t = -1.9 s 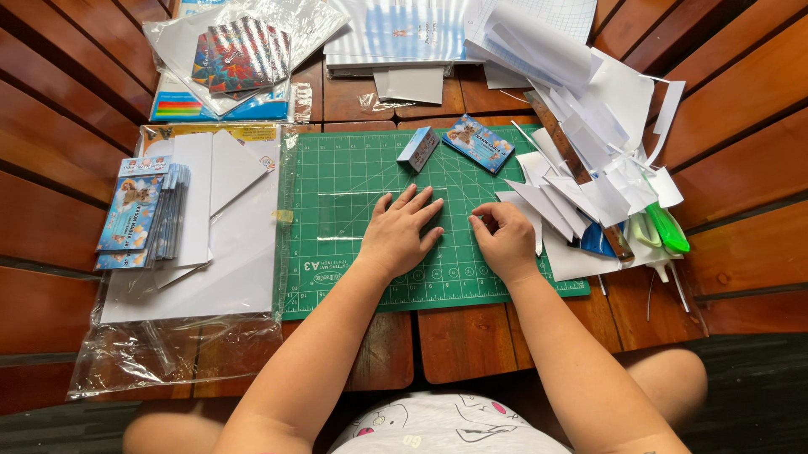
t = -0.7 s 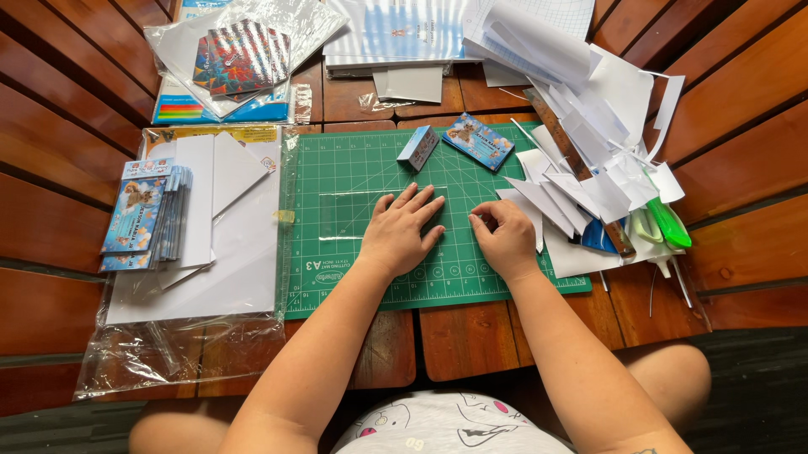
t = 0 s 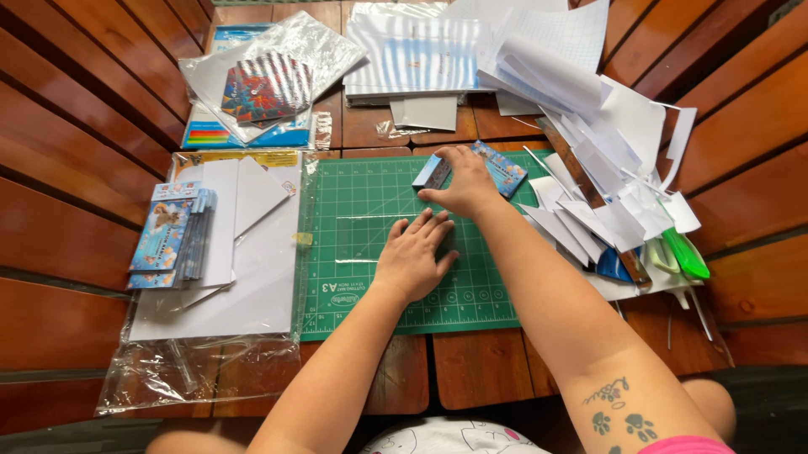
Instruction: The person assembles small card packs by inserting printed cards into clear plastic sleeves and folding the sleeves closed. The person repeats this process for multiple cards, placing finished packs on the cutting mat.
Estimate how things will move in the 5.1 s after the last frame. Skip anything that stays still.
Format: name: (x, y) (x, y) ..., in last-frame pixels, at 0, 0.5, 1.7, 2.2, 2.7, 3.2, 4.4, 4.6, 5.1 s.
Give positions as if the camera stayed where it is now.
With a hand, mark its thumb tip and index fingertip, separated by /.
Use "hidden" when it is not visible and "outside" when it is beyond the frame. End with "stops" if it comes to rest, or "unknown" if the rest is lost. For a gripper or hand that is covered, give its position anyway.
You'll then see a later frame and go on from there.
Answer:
small folded blue header label: (432, 173) (429, 171) (466, 317) (478, 333) (480, 342) (482, 344) (481, 324) (475, 302) (465, 288)
left hand: (458, 254)/(451, 224) (457, 253)/(454, 219) (483, 303)/(478, 292) (472, 302)/(471, 298) (470, 317)/(471, 312) (471, 319)/(472, 314) (472, 297)/(470, 295) (460, 278)/(461, 278) (460, 277)/(462, 276)
right hand: (422, 194)/(438, 154) (427, 191)/(433, 143) (477, 289)/(482, 276) (473, 299)/(476, 296) (473, 309)/(479, 307) (474, 311)/(480, 310) (471, 295)/(482, 277) (463, 287)/(470, 277) (477, 268)/(470, 274)

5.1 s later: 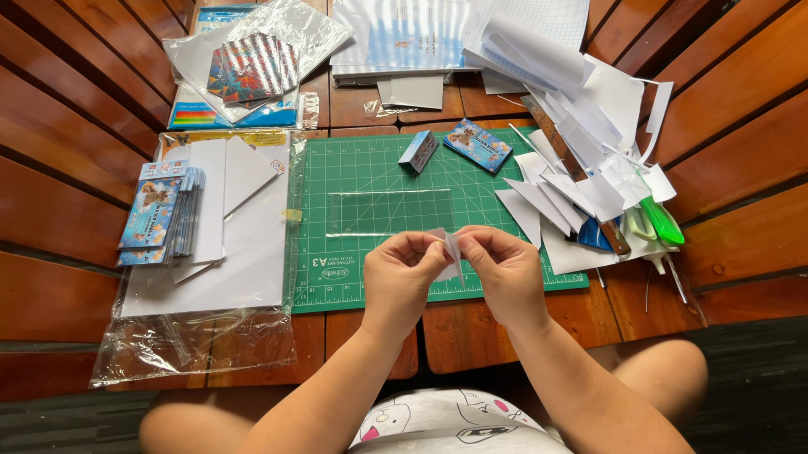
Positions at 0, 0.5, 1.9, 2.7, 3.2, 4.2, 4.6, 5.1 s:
small folded blue header label: (448, 255) (445, 247) (429, 261) (465, 247) (515, 230) (505, 224) (499, 225) (464, 210)
left hand: (444, 245)/(446, 244) (450, 245)/(445, 241) (439, 263)/(443, 248) (450, 254)/(446, 257) (440, 227)/(443, 197) (439, 228)/(439, 199) (429, 217)/(437, 197) (426, 220)/(432, 200)
right hand: (459, 236)/(454, 243) (463, 230)/(456, 239) (449, 276)/(443, 223) (451, 250)/(469, 234) (512, 233)/(524, 207) (500, 227)/(512, 204) (493, 227)/(504, 205) (456, 216)/(459, 194)

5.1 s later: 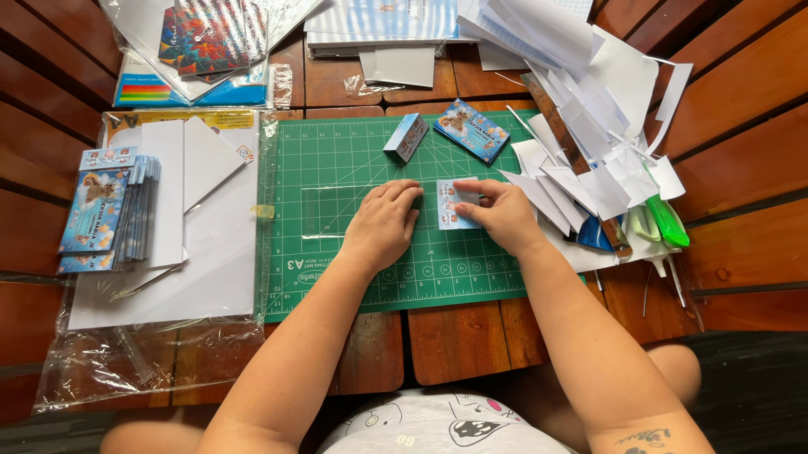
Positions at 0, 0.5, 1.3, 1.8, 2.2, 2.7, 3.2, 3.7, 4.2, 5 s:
small folded blue header label: (457, 204) (444, 202) (442, 202) (442, 201) (442, 201) (442, 202) (441, 202) (443, 203) (443, 201) (437, 211)
left hand: (415, 214)/(422, 192) (416, 214)/(419, 195) (418, 214)/(419, 195) (417, 214)/(419, 195) (417, 214)/(419, 195) (417, 214)/(419, 195) (423, 215)/(420, 195) (428, 218)/(424, 187) (431, 225)/(425, 184) (429, 230)/(432, 215)
right hand: (448, 211)/(452, 185) (443, 208)/(441, 184) (441, 207)/(437, 184) (439, 206)/(436, 183) (440, 205)/(437, 183) (439, 204)/(437, 182) (440, 205)/(437, 183) (441, 205)/(437, 183) (468, 198)/(440, 188) (442, 213)/(446, 196)

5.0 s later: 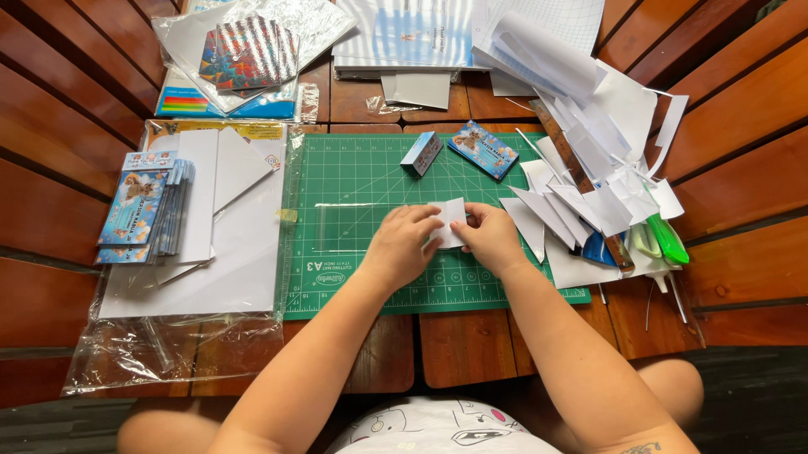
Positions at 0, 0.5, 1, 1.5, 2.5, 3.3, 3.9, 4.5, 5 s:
white backing paper strip: (448, 223) (454, 221) (484, 206) (532, 202) stops
left hand: (439, 240)/(442, 226) (446, 247)/(444, 214) (446, 249)/(442, 210) (447, 249)/(443, 210) (420, 227)/(421, 211) (426, 231)/(426, 219) (433, 238)/(433, 219) (434, 241)/(437, 213) (436, 241)/(445, 217)
right hand: (452, 225)/(456, 209) (458, 223)/(463, 218) (494, 215)/(500, 222) (542, 209)/(549, 204) (442, 233)/(438, 224) (441, 235)/(437, 225) (441, 237)/(437, 226) (448, 227)/(440, 212) (452, 266)/(445, 250)

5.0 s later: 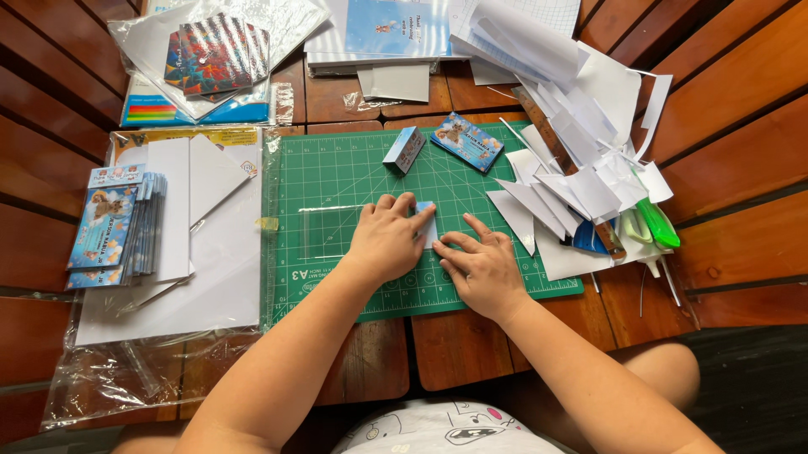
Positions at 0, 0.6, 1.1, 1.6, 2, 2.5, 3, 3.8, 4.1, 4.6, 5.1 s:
small folded blue header label: (427, 224) (426, 225) (427, 224) (425, 224) (424, 221) (425, 222) (407, 236) (369, 267) (358, 255) (348, 274) (339, 292)
clear plastic sleeve: (359, 231) (358, 230) (359, 229) (357, 230) (357, 229) (358, 229) (376, 241) (447, 308) (450, 286) (387, 243) (392, 249)
left hand: (423, 239)/(431, 213) (426, 241)/(426, 203) (428, 244)/(422, 202) (418, 247)/(417, 187) (415, 249)/(404, 176) (396, 235)/(403, 191) (341, 262)/(334, 254) (465, 314)/(471, 275) (454, 270)/(449, 271) (383, 226)/(377, 229) (399, 229)/(396, 227)
right hand: (441, 263)/(433, 247) (435, 238)/(430, 218) (438, 233)/(432, 211) (438, 257)/(426, 239) (422, 242)/(414, 229) (420, 240)/(416, 199) (423, 229)/(418, 225) (413, 221)/(398, 233) (438, 202)/(405, 222) (414, 236)/(421, 216) (432, 214)/(429, 231)

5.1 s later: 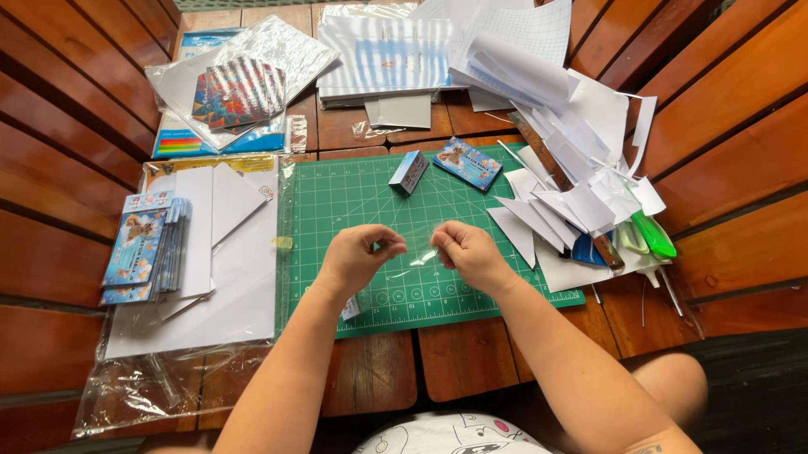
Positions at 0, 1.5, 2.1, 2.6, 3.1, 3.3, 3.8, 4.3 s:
clear plastic sleeve: (399, 265) (401, 256) (393, 264) (391, 263) (388, 264) (385, 275) stops
blue printed photo card: (467, 164) (475, 166) (455, 215) (448, 213) (442, 211) (440, 212) (438, 213) (431, 214)
right hand: (436, 232)/(433, 248) (491, 168)/(498, 150) (479, 213)/(486, 194) (475, 209)/(480, 188) (464, 204)/(470, 182) (464, 205)/(468, 184) (460, 203)/(463, 180) (452, 204)/(452, 180)

